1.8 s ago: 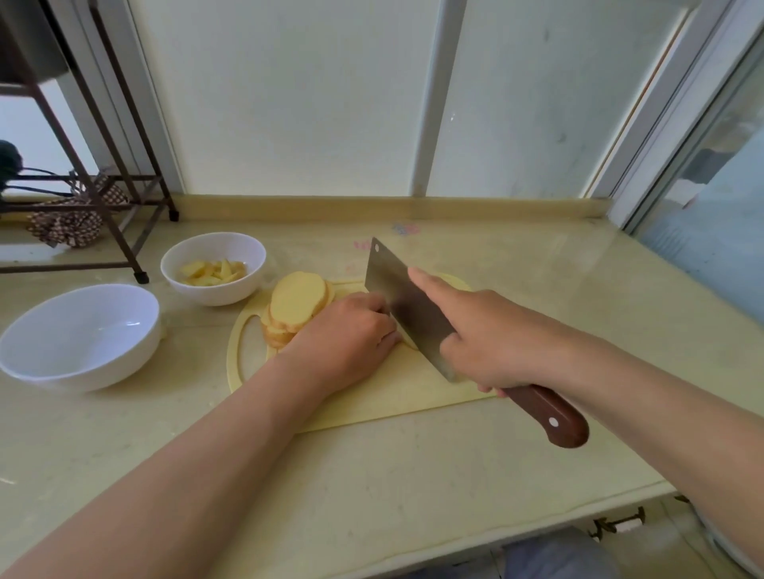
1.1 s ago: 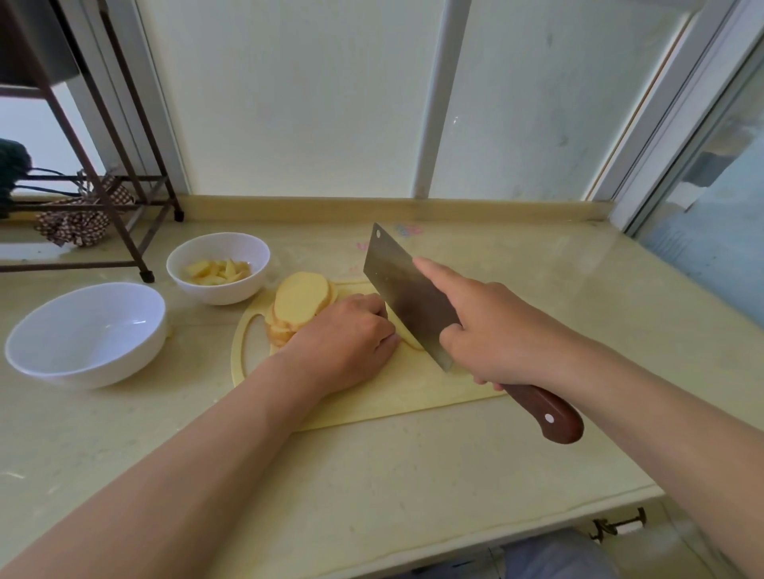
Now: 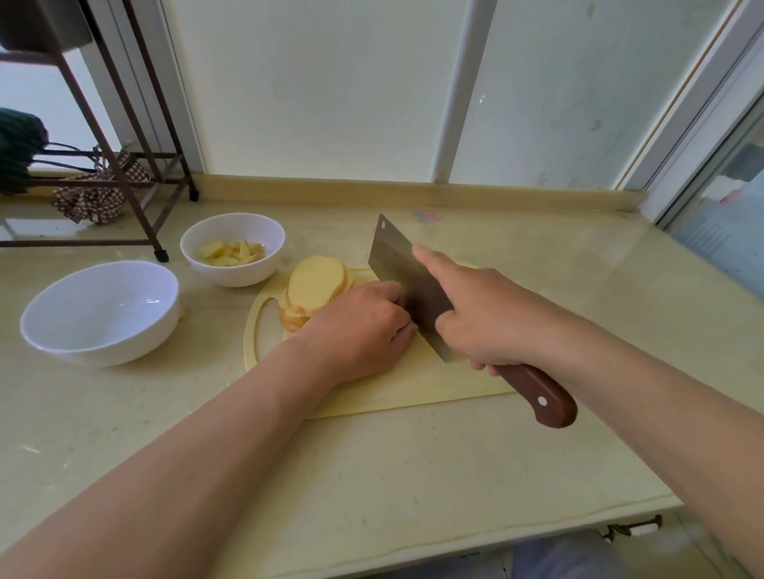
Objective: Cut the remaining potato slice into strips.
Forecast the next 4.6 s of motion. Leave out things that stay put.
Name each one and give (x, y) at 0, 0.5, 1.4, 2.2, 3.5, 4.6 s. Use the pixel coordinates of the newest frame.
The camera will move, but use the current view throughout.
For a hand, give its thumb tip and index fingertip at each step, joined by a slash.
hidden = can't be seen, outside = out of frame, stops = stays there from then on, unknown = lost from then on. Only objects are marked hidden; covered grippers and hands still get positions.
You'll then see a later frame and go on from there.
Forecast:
cleaver with brown wooden handle: (420, 298) (428, 299) (490, 296) (460, 277) (485, 241) (483, 243)
left hand: (414, 320)/(396, 336) (415, 320)/(397, 334) (421, 316)/(415, 283) (424, 319)/(412, 284) (409, 274)/(428, 256) (418, 279)/(425, 269)
right hand: (456, 316)/(409, 236) (463, 316)/(427, 239) (525, 312)/(493, 250) (495, 291)/(457, 228) (510, 267)/(497, 214) (510, 269)/(498, 216)

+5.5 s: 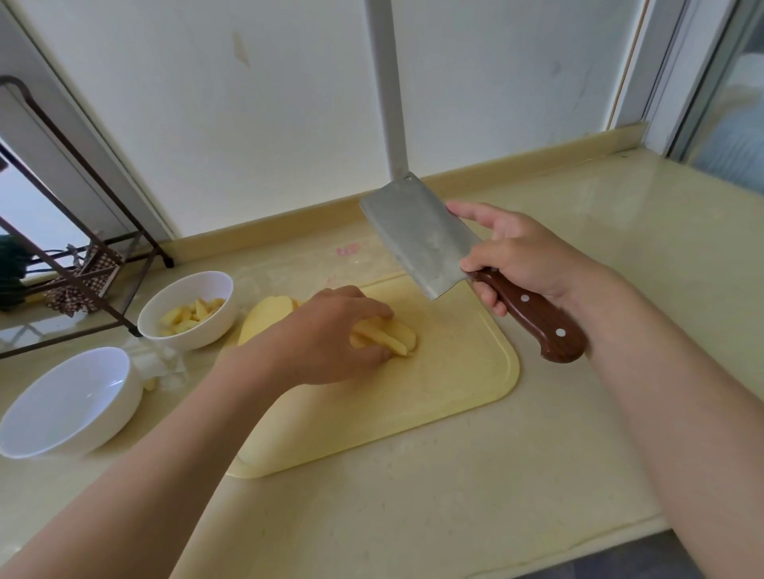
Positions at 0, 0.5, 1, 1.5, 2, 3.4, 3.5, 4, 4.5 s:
cleaver with brown wooden handle: (432, 242) (434, 281) (436, 297) (413, 292) (418, 298) (385, 305) (386, 305) (388, 309) (385, 331)
potato slice cut into strips and chunks: (384, 334) (388, 336) (383, 341) (388, 333) (389, 334) (390, 346) (389, 346) (386, 347) (380, 350)
left hand: (391, 349)/(398, 308) (397, 343)/(378, 324) (379, 360)/(387, 324) (391, 340)/(374, 319) (399, 346)/(386, 317) (390, 352)/(388, 345) (390, 353)/(391, 343) (378, 360)/(385, 340) (378, 351)/(380, 332)
right hand: (465, 266)/(444, 208) (475, 289)/(432, 230) (470, 300)/(422, 237) (445, 298)/(391, 235) (456, 309)/(391, 241) (419, 321)/(365, 250) (422, 322)/(368, 250) (432, 332)/(359, 246) (432, 356)/(353, 266)

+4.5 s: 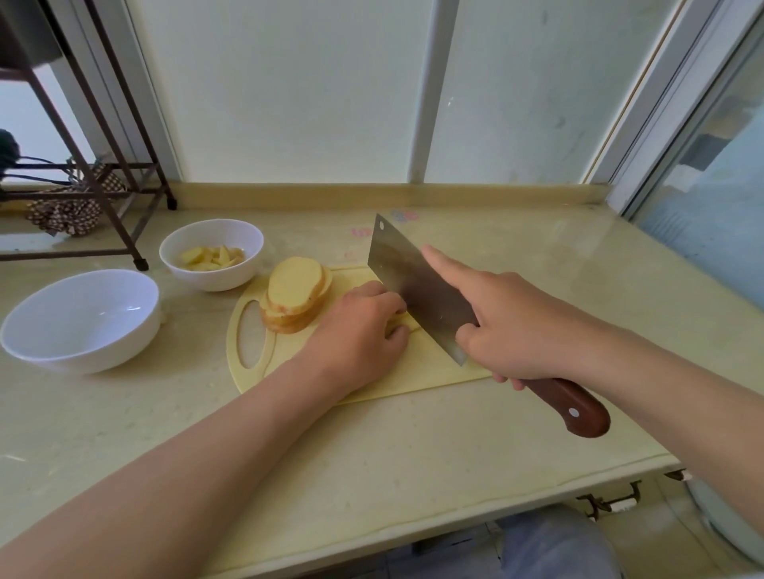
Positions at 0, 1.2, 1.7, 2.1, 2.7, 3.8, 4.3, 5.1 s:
cleaver with brown wooden handle: (431, 298) (414, 277) (410, 296) (413, 302) (389, 287) (403, 292) (402, 296) (392, 303)
potato slice cut into strips and chunks: (405, 320) (398, 319) (390, 323) (391, 324) hidden (385, 324) stops
left hand: (405, 320)/(406, 305) (394, 326)/(391, 315) (395, 325)/(389, 316) (391, 328)/(387, 322) (392, 334)/(393, 322) (375, 334)/(377, 331) (375, 330)/(373, 331) (378, 325)/(372, 331)
right hand: (468, 326)/(414, 238) (445, 301)/(400, 217) (447, 323)/(390, 234) (451, 327)/(391, 240) (424, 317)/(373, 235) (439, 319)/(382, 227) (437, 322)/(379, 229) (428, 329)/(366, 242)

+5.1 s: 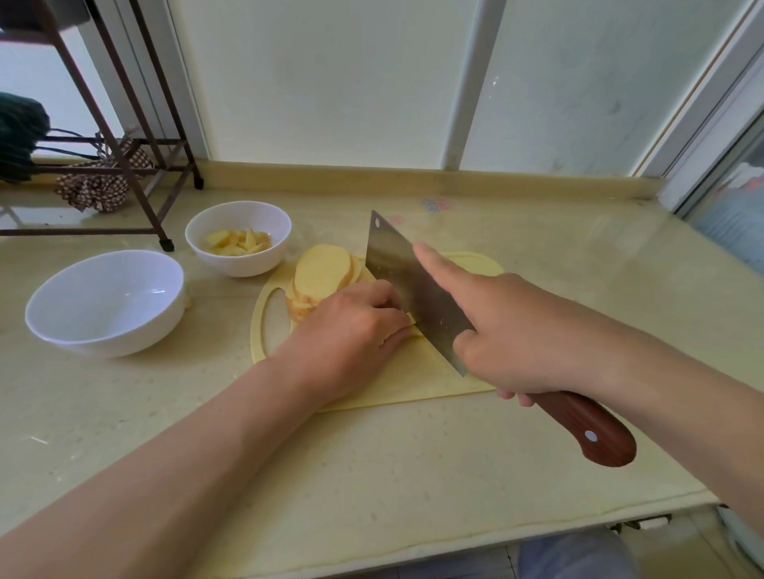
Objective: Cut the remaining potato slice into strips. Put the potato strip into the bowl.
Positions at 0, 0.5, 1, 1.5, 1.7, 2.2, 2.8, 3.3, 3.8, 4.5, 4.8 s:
cleaver with brown wooden handle: (429, 302) (414, 290) (508, 283) (521, 329) (501, 336) (499, 345) (499, 338) (358, 246) (278, 238) (327, 230) (329, 234)
potato slice cut into strips and chunks: (413, 327) (410, 325) (426, 314) (434, 309) (449, 300) (459, 309) hidden hidden hidden (256, 245) (249, 242)
left hand: (410, 324)/(402, 328) (408, 323)/(400, 328) (399, 326)/(396, 330) (433, 319)/(414, 272) (461, 310)/(435, 271) (479, 305)/(459, 311) (485, 290)/(465, 298) (350, 194)/(343, 217) (268, 181)/(270, 182) (231, 214)/(248, 230) (216, 186)/(238, 179)
right hand: (467, 333)/(403, 233) (449, 319)/(401, 223) (537, 314)/(513, 229) (543, 354)/(522, 306) (530, 362)/(503, 310) (498, 362)/(499, 330) (506, 357)/(504, 327) (375, 263)/(366, 211) (296, 248)/(279, 220) (360, 240)/(341, 224) (365, 245)/(345, 225)

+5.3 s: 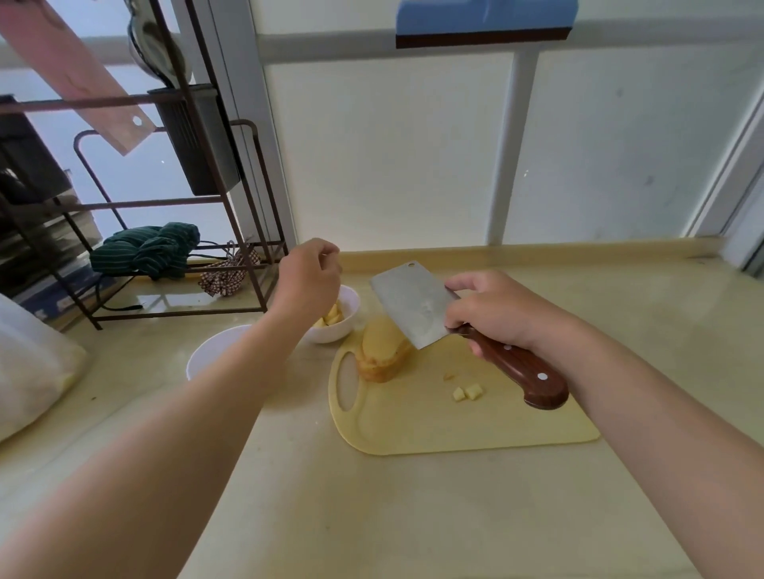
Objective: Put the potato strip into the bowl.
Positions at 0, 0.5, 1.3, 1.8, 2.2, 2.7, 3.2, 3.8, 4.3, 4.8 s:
cleaver with brown wooden handle: (421, 310) (543, 387) (524, 390) (503, 398) (504, 398) (508, 400) (507, 399) (496, 392) stops
left hand: (329, 252)/(337, 250) (480, 354)/(472, 372) (497, 377)/(501, 383) (456, 367)/(446, 372) (461, 362)/(448, 363) (465, 360)/(450, 364) (421, 258)/(413, 281) (340, 280)/(325, 298) (324, 269)/(316, 290) (324, 256)/(323, 280)
right hand: (452, 322)/(432, 305) (569, 404)/(548, 363) (532, 414)/(513, 369) (523, 416)/(514, 373) (528, 417)/(513, 378) (529, 416)/(514, 379) (535, 423)/(518, 379) (531, 420)/(514, 376) stops

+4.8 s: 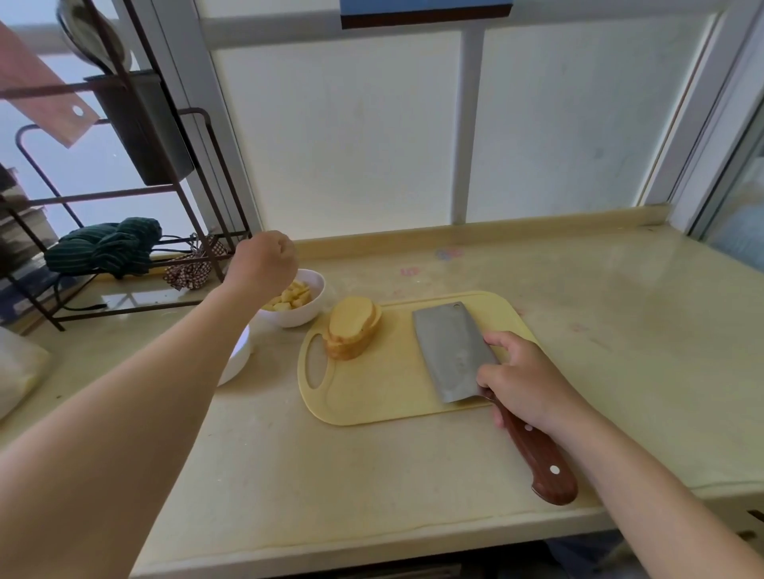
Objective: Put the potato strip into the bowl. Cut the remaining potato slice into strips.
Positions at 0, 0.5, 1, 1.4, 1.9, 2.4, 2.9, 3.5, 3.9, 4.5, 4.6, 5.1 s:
cleaver with brown wooden handle: (456, 361) (458, 361) (459, 361) (459, 361) (482, 351) (499, 348) (502, 344) (501, 340) (500, 337) (491, 321) (489, 318) (484, 322)
oval potato slice: (351, 318) (369, 310) (373, 309) (372, 297) (434, 331) (445, 341) (451, 343) (458, 350) (462, 351) (481, 354) stops
left hand: (286, 240)/(287, 265) (389, 313)/(368, 287) (380, 315)/(367, 286) (398, 296)/(381, 258) (451, 302)/(447, 289) (451, 317)/(433, 298) (460, 362)/(448, 329) (452, 364)/(451, 342) (452, 366)/(450, 356) (471, 364)/(472, 357) (471, 363)/(471, 356) (473, 361)/(473, 351)
right hand: (484, 381)/(470, 340) (484, 382)/(469, 342) (485, 379)/(470, 339) (485, 379)/(471, 340) (506, 373)/(495, 331) (531, 365)/(513, 325) (530, 365)/(516, 325) (536, 359)/(511, 329) (537, 354)/(511, 325) (510, 323)/(506, 320) (513, 321)/(507, 318) (512, 331)/(512, 327)

